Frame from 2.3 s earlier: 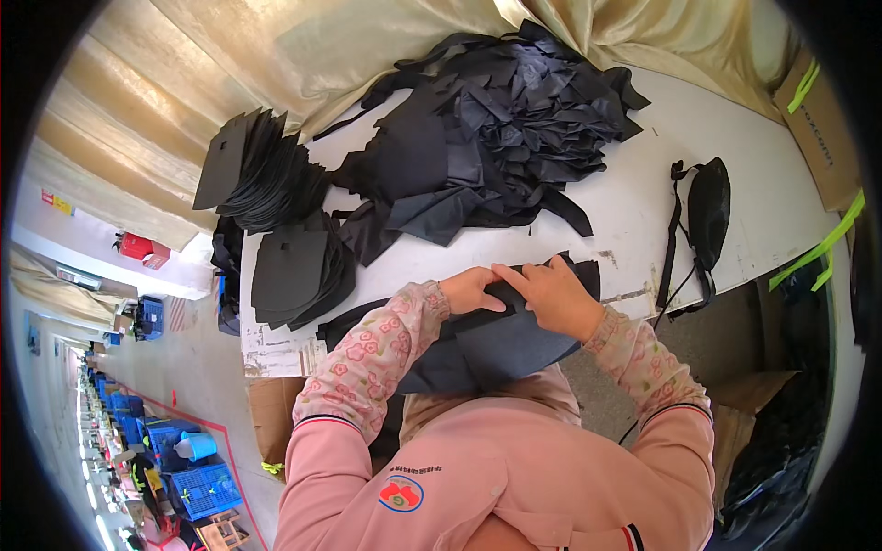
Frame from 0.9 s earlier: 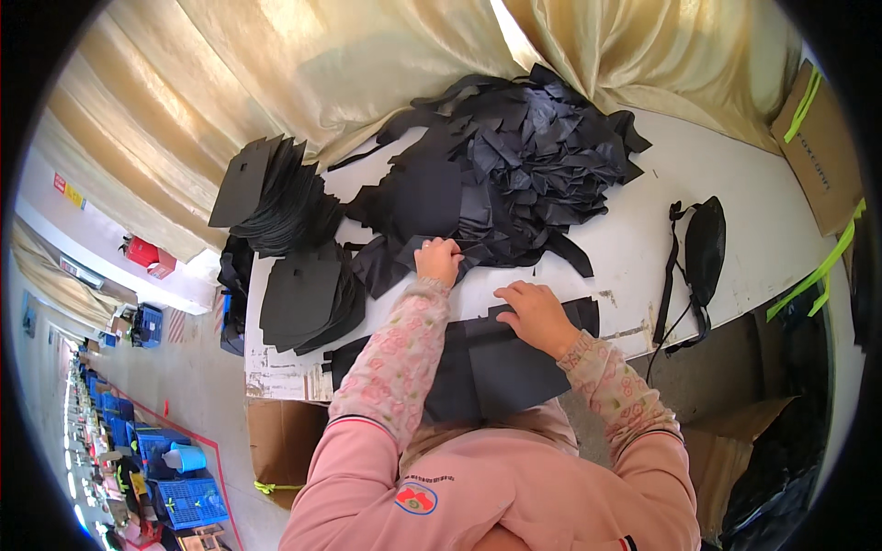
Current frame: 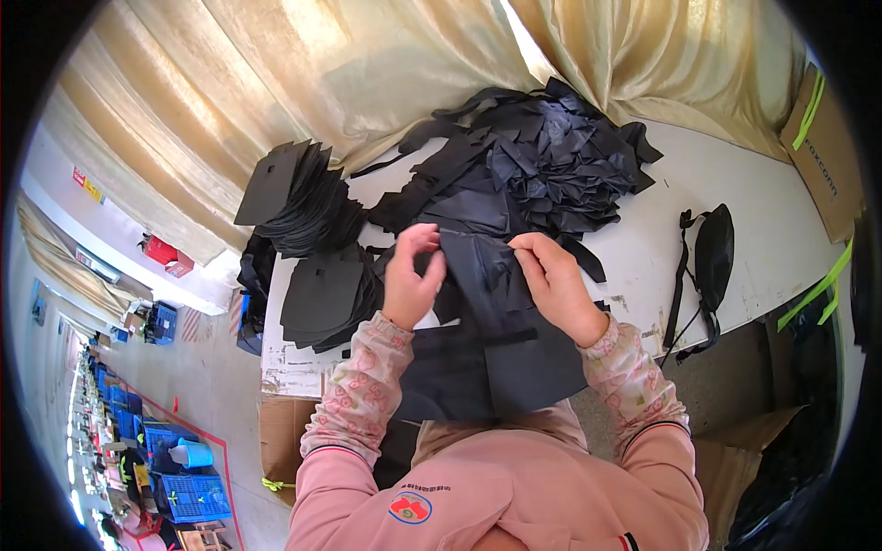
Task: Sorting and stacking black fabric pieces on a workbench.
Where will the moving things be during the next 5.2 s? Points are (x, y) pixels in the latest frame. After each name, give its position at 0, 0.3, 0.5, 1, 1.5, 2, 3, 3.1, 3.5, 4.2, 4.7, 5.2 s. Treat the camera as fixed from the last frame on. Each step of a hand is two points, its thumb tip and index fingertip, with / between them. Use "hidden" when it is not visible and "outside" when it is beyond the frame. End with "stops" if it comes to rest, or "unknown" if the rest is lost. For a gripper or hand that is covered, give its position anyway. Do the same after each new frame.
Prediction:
black fabric piece with strap: (482, 282) (491, 298) (486, 290) (461, 279) (454, 382) (458, 370) (422, 377) (425, 375) (432, 373) (450, 374) (456, 375) (487, 387)
stiff black slotted panel: (321, 293) (321, 293) (321, 293) (321, 293) (321, 293) (321, 293) (321, 293) (322, 289) (323, 291) (417, 307) (435, 318) (468, 336)
left hand: (436, 259)/(425, 229) (482, 281)/(467, 236) (472, 268)/(464, 251) (424, 282)/(420, 265) (324, 368)/(325, 358) (368, 380)/(350, 373) (355, 309)/(327, 287) (353, 319)/(330, 298) (356, 321)/(340, 300) (378, 352)/(386, 324) (384, 367)/(400, 338) (421, 395)/(439, 356)
right hand: (521, 255)/(518, 248) (512, 259)/(504, 255) (516, 267)/(511, 256) (520, 298)/(515, 287) (591, 395)/(576, 382) (547, 343)/(540, 322) (469, 344)/(469, 345) (480, 336)/(482, 336) (495, 342)/(497, 342) (461, 301)/(468, 297) (478, 308)/(483, 306) (476, 322)/(479, 310)

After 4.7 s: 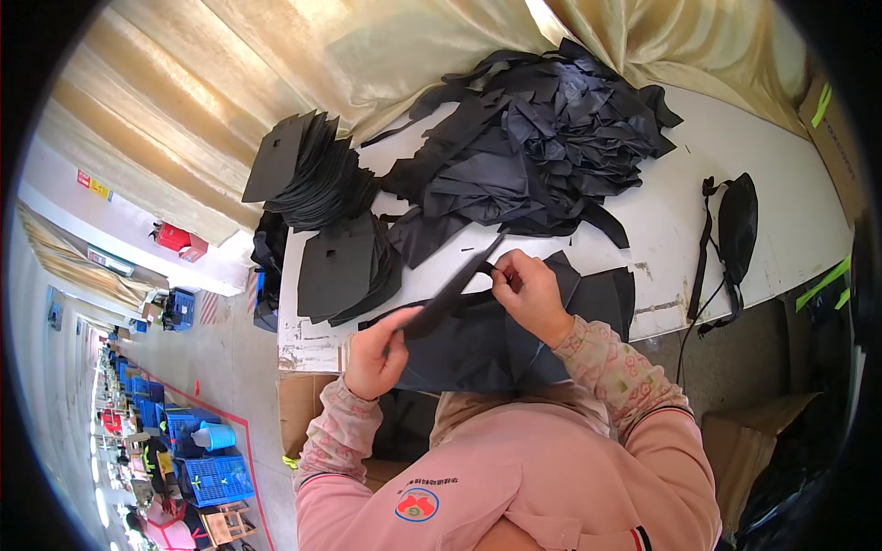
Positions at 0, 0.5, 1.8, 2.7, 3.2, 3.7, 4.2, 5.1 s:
black fabric piece with strap: (475, 347) (508, 360) (477, 363) (474, 366) (477, 346) stops
stiff black slotted panel: (452, 287) (487, 305) (503, 312) (511, 320) (557, 335) (550, 332) (547, 338) (543, 334)
left hand: (399, 339)/(415, 309) (438, 368)/(457, 327) (467, 303)/(466, 297) (478, 291)/(480, 288) (330, 305)/(330, 303) (456, 299)/(451, 277) (533, 319)/(549, 301) (539, 302)/(552, 275)
right hand: (497, 275)/(503, 272) (495, 289)/(498, 277) (535, 282)/(519, 276) (559, 322)/(559, 288) (578, 303)/(575, 288) (590, 301)/(587, 284) (574, 324)/(576, 287) (564, 316)/(570, 280)

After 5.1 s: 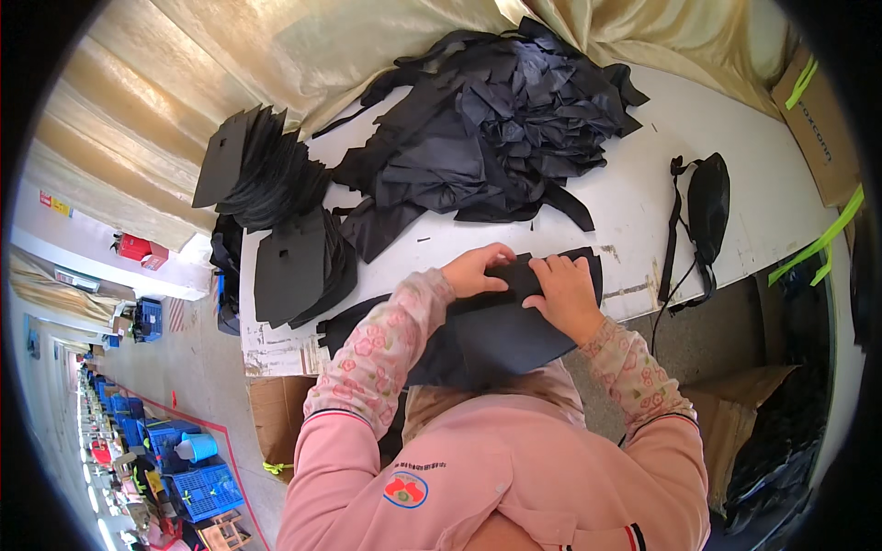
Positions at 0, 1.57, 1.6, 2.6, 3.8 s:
black fabric piece with strap: (434, 176) (429, 222) (432, 222) (386, 240) (459, 375)
left hand: (504, 291)/(516, 262) (410, 220)/(387, 184) (403, 219)/(382, 185) (330, 271)/(321, 247) (364, 373)/(360, 368)
right hand: (530, 305)/(535, 267) (458, 215)/(451, 198) (459, 210)/(454, 195) (507, 275)/(503, 264) (578, 337)/(581, 329)

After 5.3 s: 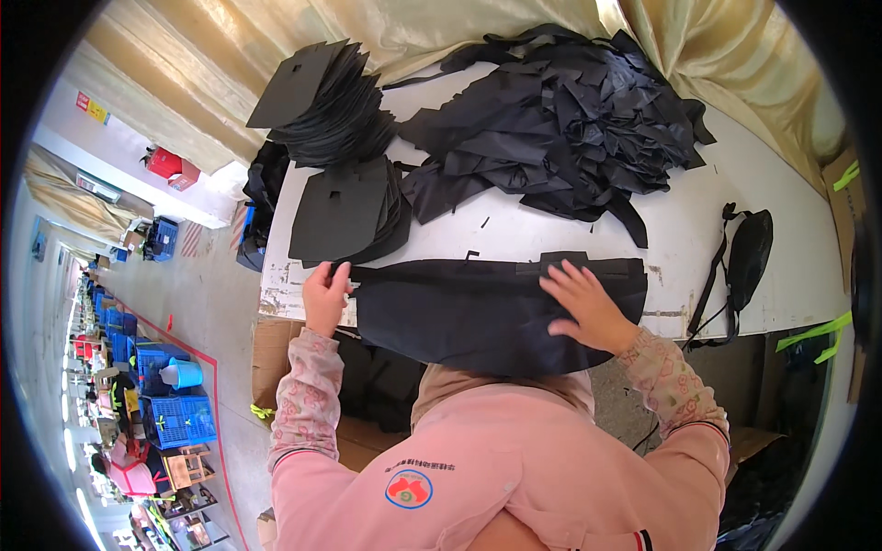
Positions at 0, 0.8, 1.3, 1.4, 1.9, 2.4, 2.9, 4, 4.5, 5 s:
black fabric piece with strap: (475, 317) (459, 317) (490, 326) (494, 330) (544, 344) (454, 321) (468, 317) (486, 321) stops
stiff black slotted panel: (339, 214) (358, 193) (472, 252) (485, 261) (491, 312) (532, 315) (577, 317) (575, 326) (585, 322) (585, 322)
black fabric piece with strap: hidden hidden hidden hidden hidden hidden hidden hidden (571, 190) (559, 171)
left hand: (347, 267)/(347, 275) (356, 232)/(351, 212) (425, 296)/(437, 266) (433, 307)/(449, 274) (475, 284)/(476, 262) (408, 269)/(404, 268) (325, 275)/(318, 268) (552, 303)/(576, 279) (567, 299)/(582, 257) (552, 355)/(568, 302)
right hand: (554, 327)/(547, 281) (490, 263)/(493, 263) (500, 243)/(506, 243) (500, 247)/(506, 245) (495, 269)/(484, 276) (558, 288)/(545, 262) (587, 295)/(583, 263) (582, 304)/(581, 267) (586, 287)/(590, 251) (558, 169)/(560, 153)

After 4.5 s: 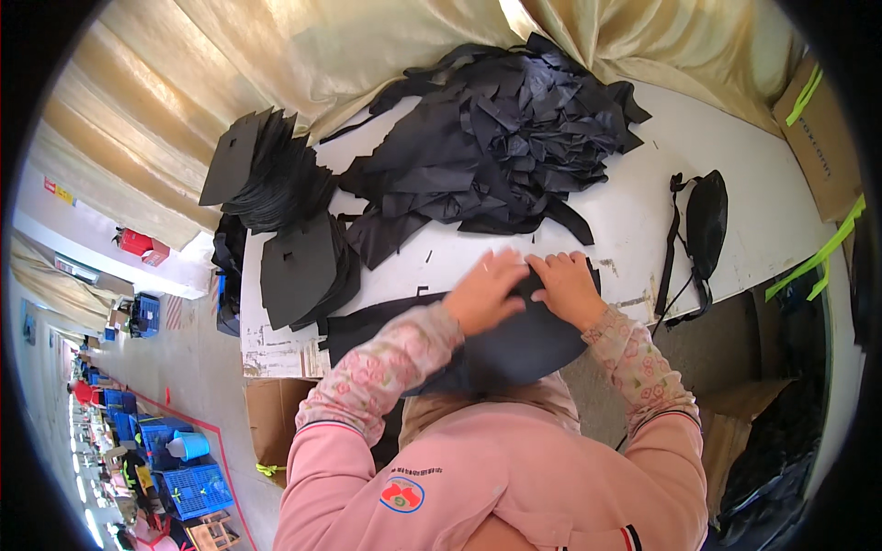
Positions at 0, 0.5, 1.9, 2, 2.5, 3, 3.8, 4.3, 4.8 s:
black fabric piece with strap: (503, 207) (489, 191) (449, 237) (439, 233) (437, 221) (435, 311) (459, 339) (439, 346) (414, 353)
left hand: (520, 313)/(526, 270) (520, 368)/(525, 315) (420, 226)/(413, 214) (375, 213)/(360, 192) (454, 255)/(451, 232) (326, 296)/(330, 277) (358, 337)/(348, 329) (317, 333)/(317, 330) (352, 274)/(329, 248)
right hand: (538, 297)/(533, 261) (490, 189)/(489, 172) (485, 249)/(491, 242) (491, 237)/(511, 235) (472, 247)/(490, 225) (553, 382)/(558, 362) (568, 295)/(569, 267) (534, 363)/(512, 314) (438, 301)/(434, 296)

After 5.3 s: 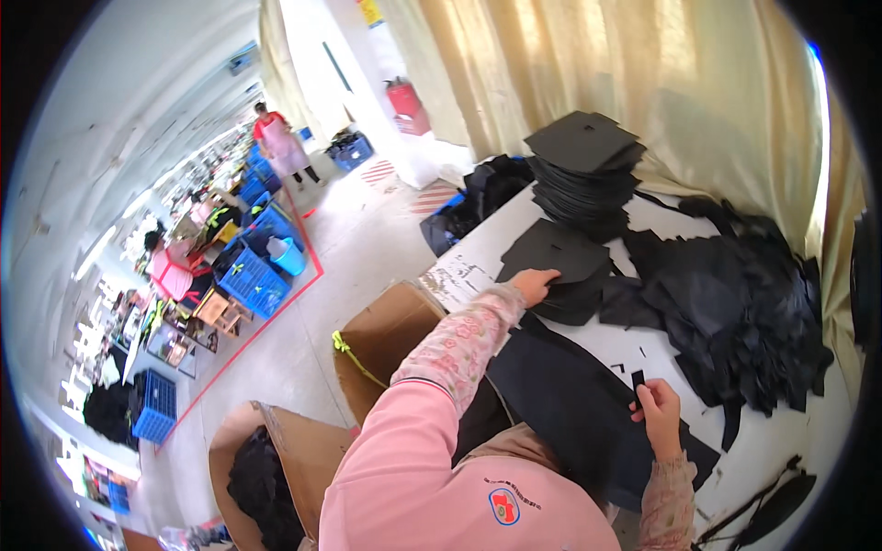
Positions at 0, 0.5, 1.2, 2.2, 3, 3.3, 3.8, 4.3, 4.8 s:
black fabric piece with strap: (572, 399) (591, 425) (567, 426) (578, 375) (583, 426) stops
stiff black slotted panel: (554, 256) (660, 322) (655, 397) (648, 407) (661, 444) (664, 450) (664, 456) (675, 451) (675, 451)
left hand: (547, 289)/(559, 275) (609, 339)/(621, 329) (598, 425)/(642, 399) (598, 308)/(599, 304) (655, 423)/(666, 412) (646, 429)/(661, 428) (641, 436)/(659, 438) (603, 479)/(648, 453) (649, 376)/(651, 329)
right hand: (638, 390)/(637, 392) (670, 354)/(672, 353) (656, 374)/(665, 356) (665, 410)/(667, 378) (665, 450)/(682, 414) (663, 454)/(682, 419) (662, 452)/(677, 425) (691, 398)/(703, 386) (672, 342)/(684, 314)

